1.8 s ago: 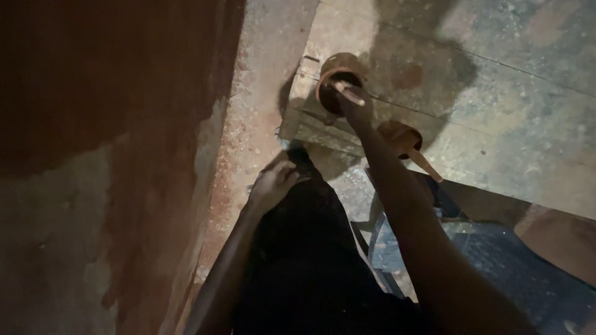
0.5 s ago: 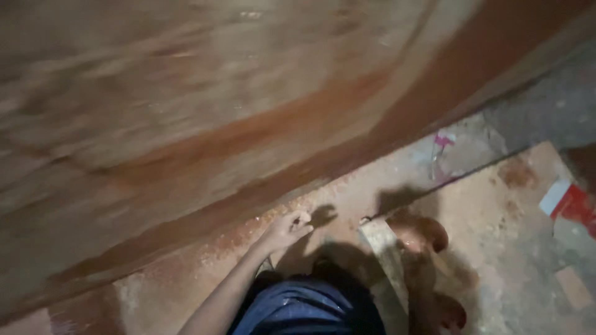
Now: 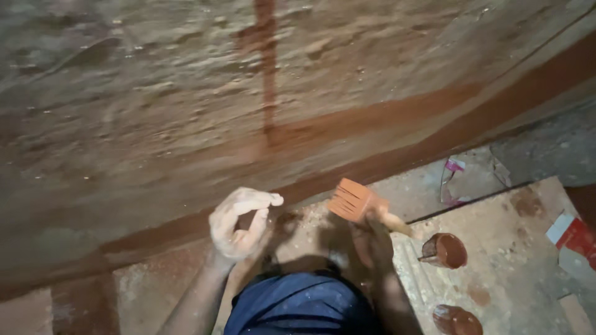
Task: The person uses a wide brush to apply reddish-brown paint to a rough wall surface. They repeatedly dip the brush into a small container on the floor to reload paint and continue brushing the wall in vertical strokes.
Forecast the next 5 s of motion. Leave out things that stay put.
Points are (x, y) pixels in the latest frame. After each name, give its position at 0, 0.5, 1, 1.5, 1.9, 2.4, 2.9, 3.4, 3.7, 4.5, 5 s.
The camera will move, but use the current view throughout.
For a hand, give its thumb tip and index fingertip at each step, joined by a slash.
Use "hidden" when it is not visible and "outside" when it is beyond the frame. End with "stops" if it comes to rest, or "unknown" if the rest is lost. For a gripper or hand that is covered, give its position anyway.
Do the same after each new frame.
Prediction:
wide paintbrush with wooden handle: (372, 208) (331, 204) (317, 191) (322, 193) (309, 209) (277, 221) (315, 211) (288, 214) (278, 220) (319, 210) (287, 219)
left hand: (266, 208)/(265, 203) (241, 230)/(227, 197) (230, 236)/(218, 203) (230, 240)/(216, 205) (227, 237)/(211, 205) (223, 229)/(208, 205) (225, 231)/(212, 205) (224, 229)/(211, 204) (223, 230)/(212, 210) (226, 232)/(215, 213) (229, 231)/(219, 212)
right hand: (372, 212)/(367, 195) (299, 195)/(327, 174) (287, 180)/(312, 158) (292, 181)/(321, 163) (287, 184)/(318, 173) (256, 195)/(275, 177) (295, 182)/(327, 172) (266, 186)/(290, 171) (255, 195)/(277, 178) (302, 180)/(330, 170) (267, 194)/(288, 177)

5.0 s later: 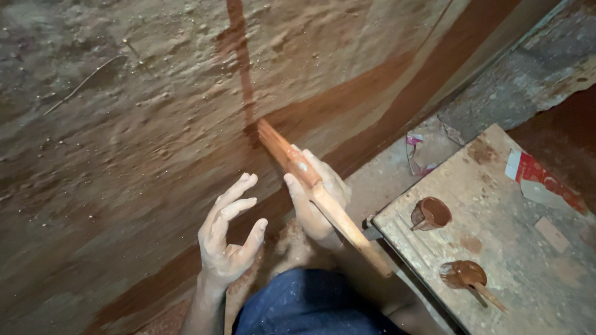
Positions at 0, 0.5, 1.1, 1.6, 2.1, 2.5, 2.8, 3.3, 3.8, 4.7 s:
wide paintbrush with wooden handle: (317, 190) (340, 172) (350, 169) (325, 185) (342, 173) (355, 164) (351, 166) (336, 183) (357, 163) (369, 145)
left hand: (265, 220)/(253, 202) (267, 220)/(255, 202) (268, 219)/(256, 202) (268, 218)/(258, 201) (269, 218)/(259, 202) (267, 219)/(259, 203) (268, 217)/(260, 203) (268, 215)/(262, 201) (274, 214)/(266, 200) (320, 202)/(311, 190)
right hand: (290, 175)/(307, 150) (313, 154)/(336, 135) (326, 149)/(348, 132) (297, 168)/(317, 145) (315, 155)/(339, 135) (332, 145)/(356, 128) (325, 148)/(349, 131) (307, 165)/(329, 142) (332, 146)/(356, 126) (342, 134)/(361, 110)

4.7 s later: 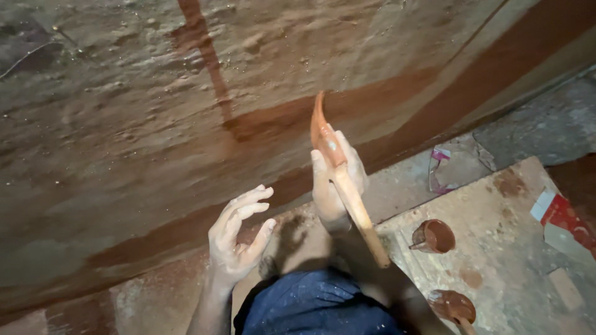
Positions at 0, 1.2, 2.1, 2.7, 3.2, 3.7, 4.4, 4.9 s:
wide paintbrush with wooden handle: (339, 171) (365, 159) (404, 147) (375, 149) (392, 150) (397, 154) (409, 147) (382, 154)
left hand: (274, 219)/(264, 206) (307, 219)/(300, 203) (334, 210)/(329, 190) (334, 208)/(330, 194) (341, 210)/(338, 198) (352, 212)/(351, 201) (350, 212)/(349, 199) (348, 208)/(348, 194)
right hand: (314, 153)/(337, 134) (342, 141)/(362, 122) (381, 128)/(407, 109) (349, 135)/(373, 113) (365, 134)/(393, 110) (370, 137)/(384, 115) (389, 127)/(409, 108) (361, 141)/(378, 117)

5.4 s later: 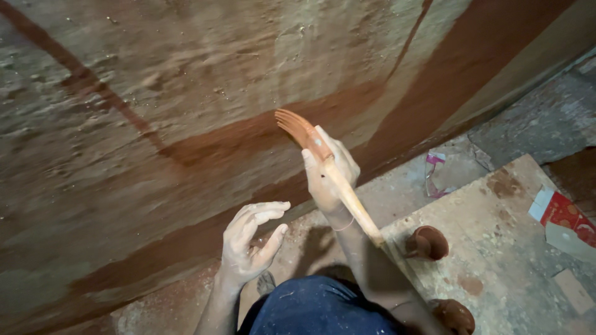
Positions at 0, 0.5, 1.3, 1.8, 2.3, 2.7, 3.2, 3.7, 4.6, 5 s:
wide paintbrush with wooden handle: (329, 164) (350, 161) (300, 183) (353, 154) (347, 159) (332, 171) (377, 150) (373, 146) (324, 164) (323, 170)
left hand: (285, 226)/(280, 214) (280, 229)/(274, 216) (274, 229)/(267, 216) (289, 226)/(284, 215) (293, 224)/(285, 203) (291, 212)/(273, 180) (309, 209)/(296, 178) (331, 202)/(319, 173) (295, 218)/(278, 193) (275, 225)/(263, 198)
right hand: (306, 151)/(318, 130) (331, 142)/(347, 124) (276, 168)/(286, 145) (332, 138)/(347, 120) (327, 141)/(342, 123) (309, 156)/(322, 135) (355, 133)/(370, 115) (353, 130)/(368, 110) (299, 155)/(307, 131) (300, 155)/(313, 134)

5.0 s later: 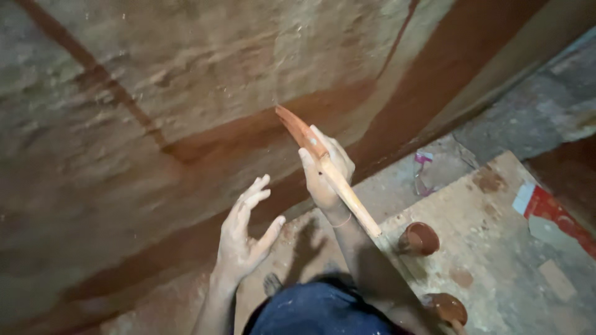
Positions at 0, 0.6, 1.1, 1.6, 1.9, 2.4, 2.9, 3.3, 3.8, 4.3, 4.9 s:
wide paintbrush with wooden handle: (325, 163) (362, 152) (388, 138) (372, 141) (375, 144) (401, 129) (401, 130) (384, 143) (400, 128) (412, 128) (397, 138)
left hand: (281, 219)/(268, 193) (310, 215)/(298, 188) (340, 201)/(329, 176) (346, 196)/(334, 170) (353, 192)/(341, 166) (353, 190)/(342, 165) (355, 189)/(345, 168) (355, 189)/(346, 168) (358, 190)/(349, 169) (360, 189)/(347, 162) (362, 189)/(351, 163)
right hand: (303, 150)/(314, 129) (338, 140)/(348, 120) (367, 123)/(378, 105) (350, 131)/(360, 109) (349, 135)/(360, 112) (378, 116)/(392, 96) (380, 115)/(392, 96) (359, 133)/(370, 111) (379, 115)/(391, 96) (395, 112)/(409, 95) (372, 130)/(381, 109)

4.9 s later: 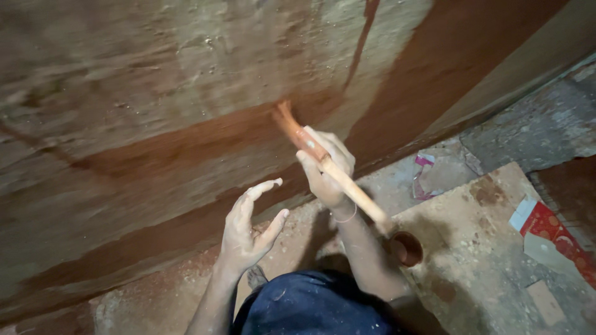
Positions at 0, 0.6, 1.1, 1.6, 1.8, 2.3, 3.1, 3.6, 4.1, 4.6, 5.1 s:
wide paintbrush with wooden handle: (326, 163) (347, 145) (354, 146) (248, 177) (167, 202) (229, 201) (406, 283) (423, 260) (424, 232) (420, 238) (421, 249)
left hand: (284, 213)/(272, 185) (288, 214)/(276, 187) (281, 216)/(268, 189) (211, 233)/(192, 207) (165, 248)/(145, 225) (198, 263)/(192, 238) (302, 267)/(302, 258) (366, 260)/(367, 245) (354, 251)/(354, 241) (339, 261)/(336, 250) (317, 249)/(310, 239)
right hand: (301, 151)/(309, 129) (328, 129)/(342, 111) (337, 127)/(353, 110) (225, 158)/(233, 139) (141, 185)/(143, 163) (208, 188)/(209, 167) (397, 261)/(409, 265) (427, 250)/(425, 252) (425, 222)/(422, 228) (425, 226)/(420, 229) (432, 257)/(420, 248)

